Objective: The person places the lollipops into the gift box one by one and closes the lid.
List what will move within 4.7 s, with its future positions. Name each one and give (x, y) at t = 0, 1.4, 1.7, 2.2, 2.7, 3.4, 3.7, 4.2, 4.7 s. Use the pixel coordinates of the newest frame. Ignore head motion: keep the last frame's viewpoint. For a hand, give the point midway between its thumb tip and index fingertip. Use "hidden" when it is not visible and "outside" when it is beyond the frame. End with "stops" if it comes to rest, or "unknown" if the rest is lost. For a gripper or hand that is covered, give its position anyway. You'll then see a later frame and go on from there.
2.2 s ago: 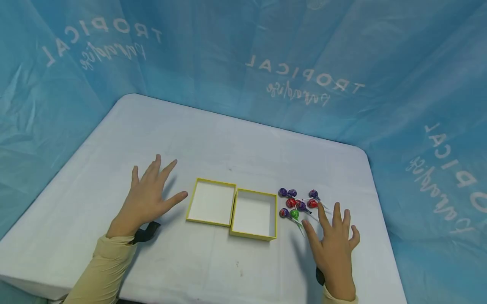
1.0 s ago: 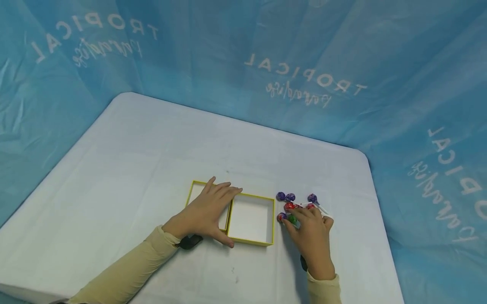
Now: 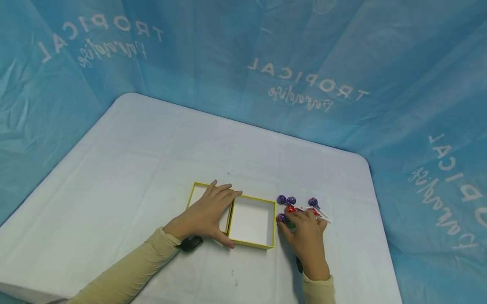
purple and red lollipop: (281, 218) (252, 215) (241, 221) (235, 226) stops
right hand: (282, 219) (253, 218) (242, 224) (236, 228) (235, 230) (238, 224) (249, 216) (280, 211) (299, 220)

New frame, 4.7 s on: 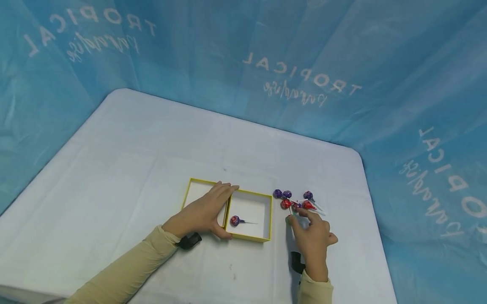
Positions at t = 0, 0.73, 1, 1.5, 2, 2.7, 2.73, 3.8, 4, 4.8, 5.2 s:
green lollipop: (291, 220) (292, 219) (290, 210) (254, 204) (238, 215) stops
right hand: (294, 214) (293, 219) (291, 210) (254, 205) (237, 218) (235, 218) (235, 218) (240, 210) (244, 207) (280, 200) (286, 203)

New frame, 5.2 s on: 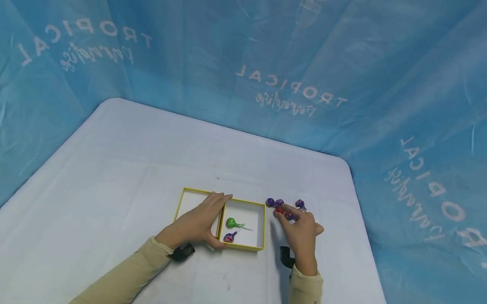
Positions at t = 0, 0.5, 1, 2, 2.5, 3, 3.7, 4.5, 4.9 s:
red lollipop: (279, 211) (278, 212) (278, 213) (278, 213) (277, 212) (275, 205) (261, 208) (238, 211) (238, 215)
right hand: (279, 210) (284, 212) (281, 213) (279, 214) (277, 213) (277, 207) (262, 209) (237, 214) (238, 218)

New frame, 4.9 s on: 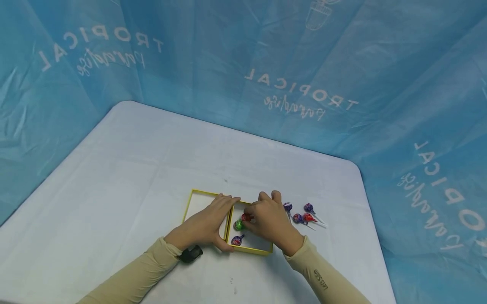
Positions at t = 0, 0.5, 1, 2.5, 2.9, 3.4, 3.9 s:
right hand: (245, 221) (246, 225) (242, 224) (268, 209) (277, 204) (279, 206) (279, 208)

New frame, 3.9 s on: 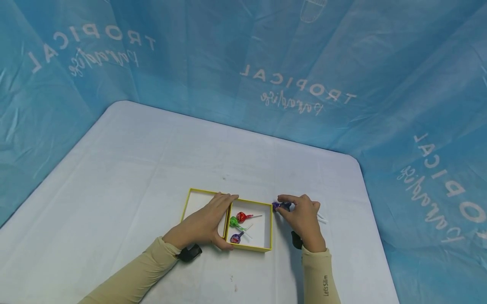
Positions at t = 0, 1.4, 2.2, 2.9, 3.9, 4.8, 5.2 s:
purple lollipop: (275, 206) (276, 206) (275, 200) (256, 205) (245, 209) stops
right hand: (278, 205) (277, 208) (276, 201) (258, 208) (246, 211) stops

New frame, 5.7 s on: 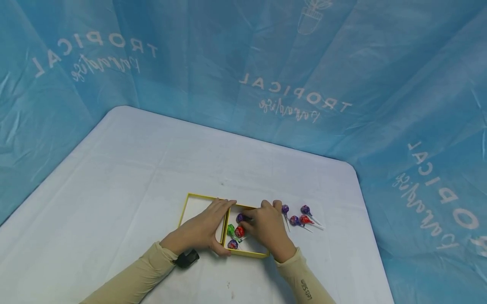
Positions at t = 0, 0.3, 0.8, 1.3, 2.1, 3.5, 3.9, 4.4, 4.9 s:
purple lollipop: (285, 209) (285, 209) hidden hidden hidden (284, 206) (283, 206) (277, 203) (275, 203)
right hand: (241, 220) (244, 221) (254, 219) (256, 212) (284, 204) (287, 208) (285, 207) (279, 205) (277, 204)

